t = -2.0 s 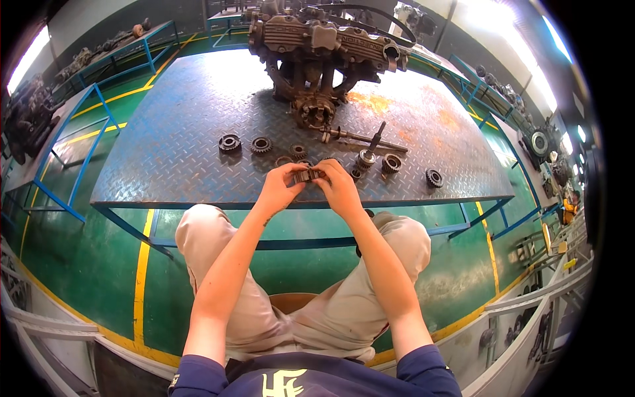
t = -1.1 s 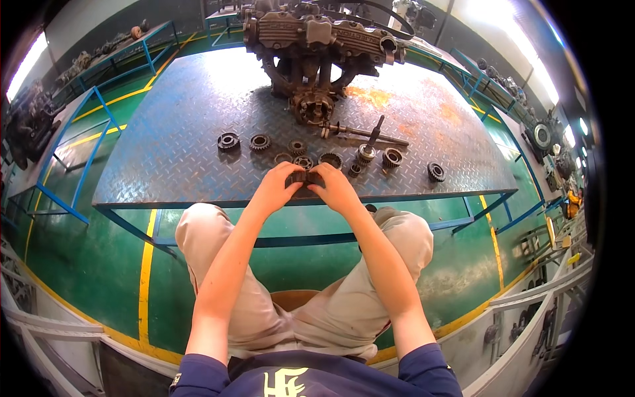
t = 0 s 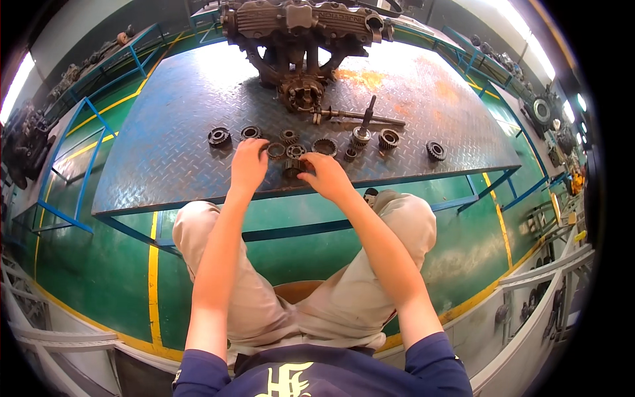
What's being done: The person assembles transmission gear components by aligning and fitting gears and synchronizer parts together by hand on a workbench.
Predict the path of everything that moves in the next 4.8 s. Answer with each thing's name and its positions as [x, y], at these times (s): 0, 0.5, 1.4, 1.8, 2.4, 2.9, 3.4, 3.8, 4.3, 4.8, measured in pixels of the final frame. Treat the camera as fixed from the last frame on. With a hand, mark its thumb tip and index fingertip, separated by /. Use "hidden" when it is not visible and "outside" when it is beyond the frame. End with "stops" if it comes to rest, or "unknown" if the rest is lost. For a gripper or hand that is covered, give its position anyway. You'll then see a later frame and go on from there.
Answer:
thin metal synchronizer ring: [275, 150] [273, 156] [269, 163] [267, 164] [264, 171] [270, 167] [278, 163] [285, 167] hidden hidden
left hand: [261, 151]/[264, 143] [273, 164]/[272, 157] [274, 176]/[267, 155] [273, 172]/[271, 154] [256, 177]/[267, 163] [270, 168]/[272, 159] [280, 167]/[280, 157] [286, 172]/[280, 166] [290, 168]/[278, 166] [285, 173]/[282, 153]

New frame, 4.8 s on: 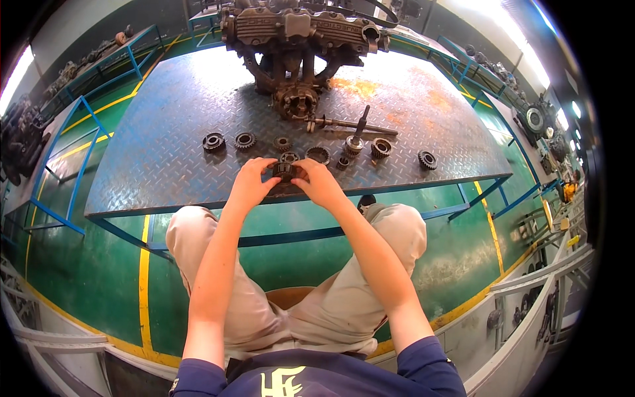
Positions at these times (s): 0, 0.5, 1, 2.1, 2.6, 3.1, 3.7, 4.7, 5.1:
left hand: [278, 180]/[275, 161] [275, 186]/[277, 166] [278, 181]/[278, 163] [282, 194]/[282, 177] [281, 182]/[279, 167] [277, 185]/[276, 173] [278, 182]/[278, 166] [274, 182]/[277, 165] [283, 183]/[281, 168]

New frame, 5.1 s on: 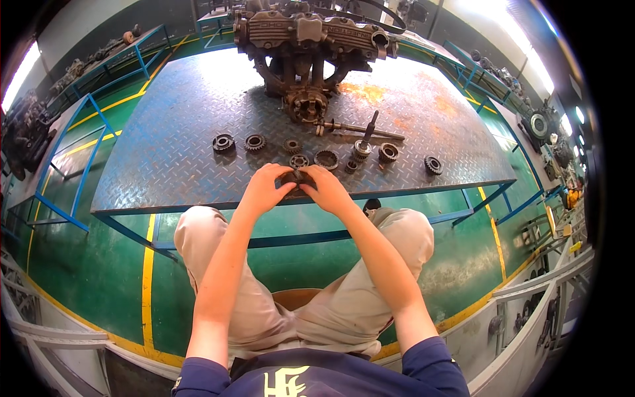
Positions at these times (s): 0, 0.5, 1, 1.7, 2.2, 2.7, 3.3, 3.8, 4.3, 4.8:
dark toothed synchronizer hub gear: [297, 179] [297, 177] [295, 177] [296, 177] [293, 177] [288, 178] [285, 177] [279, 176] [294, 176] [297, 177]
left hand: [292, 185]/[291, 170] [290, 187]/[290, 168] [286, 187]/[286, 169] [290, 180]/[287, 169] [283, 180]/[282, 169] [273, 183]/[274, 168] [274, 184]/[274, 168] [271, 185]/[271, 169] [290, 180]/[289, 167] [294, 182]/[294, 164]

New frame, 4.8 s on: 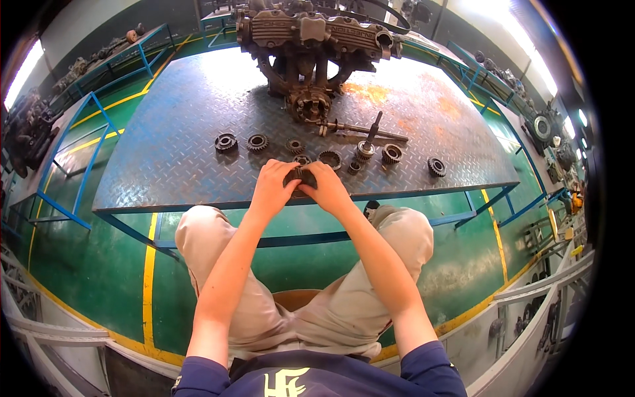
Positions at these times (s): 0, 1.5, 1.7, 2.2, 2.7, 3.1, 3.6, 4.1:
left hand: [297, 183]/[297, 164] [291, 188]/[292, 175] [282, 187]/[283, 173] [282, 189]/[283, 170] [289, 186]/[291, 168] [295, 187]/[296, 170] [299, 187]/[298, 167] [297, 188]/[298, 165]
right hand: [302, 187]/[303, 170] [301, 190]/[303, 175] [301, 192]/[302, 174] [302, 186]/[302, 169] [303, 184]/[304, 174] [309, 179]/[312, 173] [313, 178]/[319, 172] [313, 177]/[316, 170]

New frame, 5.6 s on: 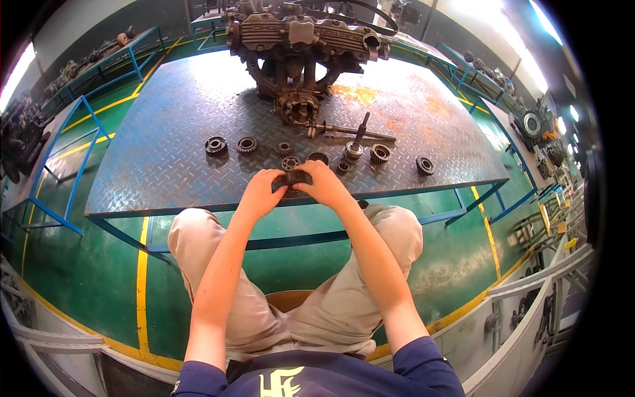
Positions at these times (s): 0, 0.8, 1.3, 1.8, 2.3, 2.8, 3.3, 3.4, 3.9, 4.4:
dark toothed synchronizer hub gear: [292, 179] [288, 180] [289, 181] [290, 179] [289, 181] [289, 178] [284, 183] [284, 181] [283, 180] [277, 177]
left hand: [285, 189]/[283, 175] [284, 189]/[282, 175] [281, 189]/[280, 176] [287, 190]/[285, 172] [282, 191]/[278, 177] [287, 190]/[285, 173] [278, 192]/[273, 180] [277, 194]/[273, 181] [276, 191]/[274, 178] [275, 188]/[271, 168]

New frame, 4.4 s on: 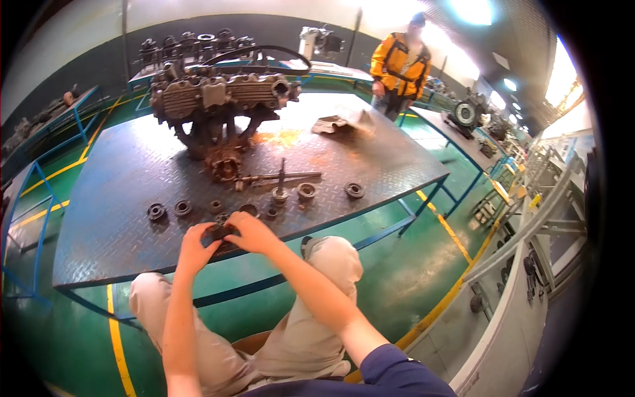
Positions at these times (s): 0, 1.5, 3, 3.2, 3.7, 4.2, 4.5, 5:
left hand: [219, 243]/[212, 225] [211, 249]/[203, 238] [213, 247]/[206, 235] [214, 248]/[207, 235] [219, 241]/[216, 226] [212, 246]/[205, 233] [212, 248]/[205, 234] [218, 240]/[217, 224]

